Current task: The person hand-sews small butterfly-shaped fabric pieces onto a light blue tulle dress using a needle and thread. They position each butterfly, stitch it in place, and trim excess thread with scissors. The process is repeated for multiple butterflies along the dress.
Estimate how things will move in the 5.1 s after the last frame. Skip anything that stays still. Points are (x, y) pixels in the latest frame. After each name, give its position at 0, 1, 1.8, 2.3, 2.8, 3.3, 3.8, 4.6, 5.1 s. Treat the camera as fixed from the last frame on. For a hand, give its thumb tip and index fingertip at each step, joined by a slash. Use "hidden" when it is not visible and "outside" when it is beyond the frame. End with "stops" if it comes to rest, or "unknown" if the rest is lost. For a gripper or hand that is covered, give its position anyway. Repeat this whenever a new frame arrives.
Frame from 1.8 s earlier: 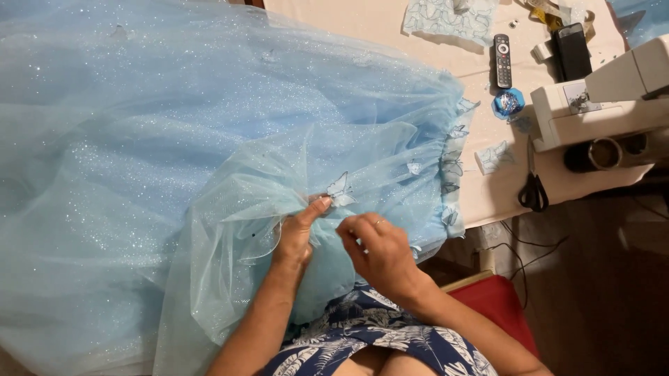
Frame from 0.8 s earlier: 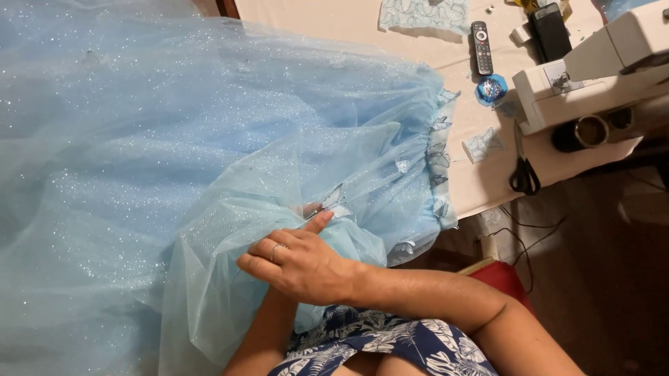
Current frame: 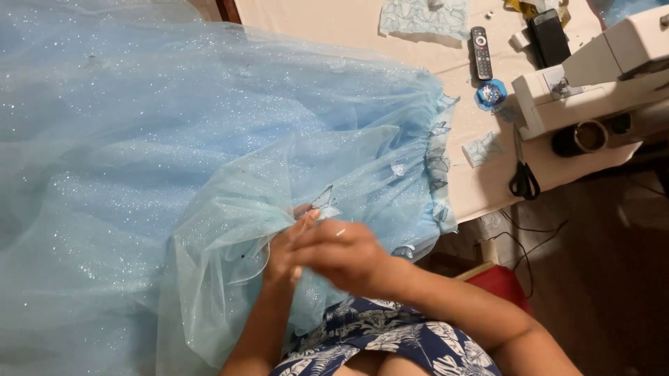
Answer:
light blue tulle dress: (204, 170) (197, 187) (197, 187) (196, 188) stops
needle with white thread: hidden (328, 203) (325, 201) (327, 200) (325, 206) (323, 213) (320, 219) (312, 224) (289, 256)
left hand: (320, 239)/(324, 222) (320, 209)/(312, 207) (317, 208)/(311, 205) (315, 205)/(312, 202) (315, 207)/(317, 204) (314, 206)/(312, 205) (306, 207)/(305, 203) (314, 208)/(312, 203) (314, 204)/(310, 212)
right hand: (300, 253)/(288, 258) (346, 203)/(331, 204) (340, 200)/(328, 202) (340, 198)/(329, 201) (319, 208)/(317, 203) (309, 237)/(298, 241) (329, 223)/(323, 214) (316, 227)/(311, 230) (302, 259)/(289, 265)

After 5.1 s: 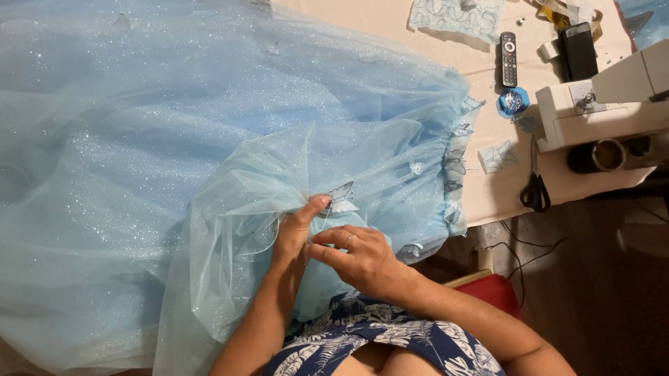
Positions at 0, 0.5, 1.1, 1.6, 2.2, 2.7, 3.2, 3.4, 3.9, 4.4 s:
needle with white thread: (309, 241) (305, 252) (301, 252) hidden hidden (353, 204) (352, 202) stops
left hand: (337, 193)/(329, 201) (327, 197)/(327, 198) (337, 199)/(335, 201) (332, 227)/(337, 209) (337, 204)/(329, 222) (337, 211)/(333, 203) stops
right hand: (322, 246)/(308, 250) (311, 275)/(295, 271) (296, 279)/(282, 279) (288, 271)/(274, 274) (308, 253)/(295, 255) (370, 201)/(358, 205) (364, 202)/(355, 204) stops

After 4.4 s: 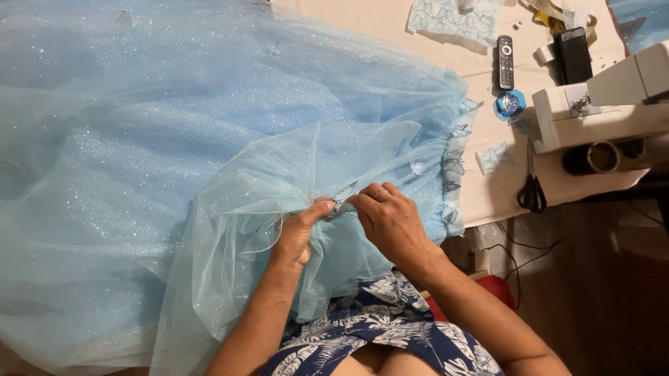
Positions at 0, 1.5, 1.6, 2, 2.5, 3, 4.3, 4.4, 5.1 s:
light blue tulle dress: (216, 166) (217, 160) (218, 156) (223, 151) (223, 151) (225, 150) (281, 147) (287, 148) (306, 148)
small fabric butterfly: (344, 198) (347, 194) (346, 194) (347, 194) (348, 196) (349, 203) (368, 241) stops
needle with white thread: (348, 201) hidden (309, 224) (301, 244) (290, 257) (281, 265) (354, 258) (354, 265) (358, 254)
left hand: (336, 206)/(333, 198) (335, 195)/(338, 207) (330, 197)/(336, 200) (333, 198)/(338, 197) (334, 196)/(336, 197) (339, 199)/(334, 208) (368, 232)/(361, 247) (367, 239)/(361, 250) (367, 238)/(358, 250)
right hand: (360, 200)/(354, 204) (326, 224)/(304, 221) (324, 241)/(299, 236) (306, 261)/(288, 259) (286, 279)/(272, 282) (282, 291)/(271, 289) (358, 261)/(354, 257) (357, 268)/(353, 264) (358, 259)/(353, 255)

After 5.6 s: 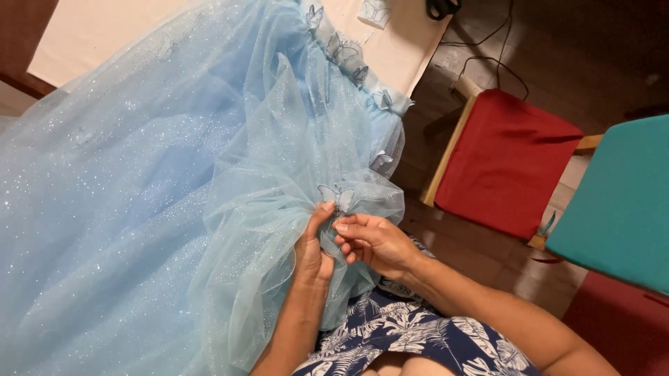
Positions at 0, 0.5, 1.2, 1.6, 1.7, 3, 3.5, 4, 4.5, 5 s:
light blue tulle dress: (202, 188) (203, 186) (203, 185) (202, 187) (202, 187) (181, 212) (173, 217) (171, 213) (171, 215) (170, 169)
small fabric butterfly: (336, 197) (339, 198) (340, 194) (338, 196) (339, 195) (338, 200) (324, 203) (321, 205) (313, 211) (290, 164)
needle with white thread: (336, 220) (337, 222) (340, 215) (339, 213) (340, 213) (353, 166) (347, 123) (352, 109) (349, 117) (357, 186)
left hand: (329, 201)/(337, 221) (333, 200)/(339, 215) (334, 196)/(341, 212) (336, 197)/(342, 209) (336, 198)/(341, 208) (347, 204)/(343, 195) (330, 203)/(331, 197) (330, 207)/(319, 192) (326, 210)/(311, 192) (289, 258)/(273, 237)
right hand: (337, 227)/(334, 225) (336, 227)/(333, 220) (340, 221)/(339, 219) (338, 218)/(336, 215) (338, 218)/(336, 214) (351, 164)/(350, 166) (354, 122)/(352, 117) (357, 110)/(353, 98) (352, 118)/(349, 110) (365, 184)/(352, 182)

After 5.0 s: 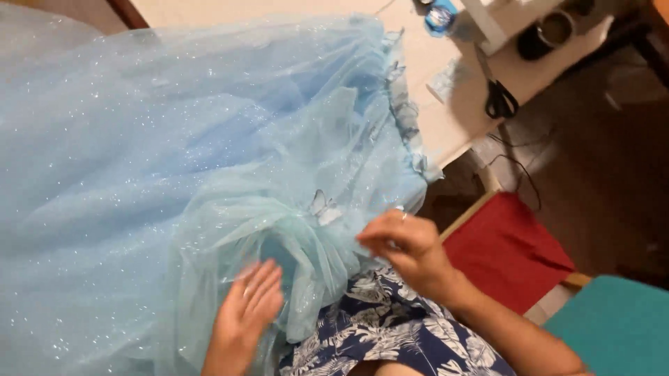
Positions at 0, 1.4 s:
black-handled scissors: (494, 89) (454, 104)
left hand: (276, 286)/(264, 260) (241, 264)/(241, 250)
right hand: (366, 239)/(357, 234) (457, 123)/(469, 118)

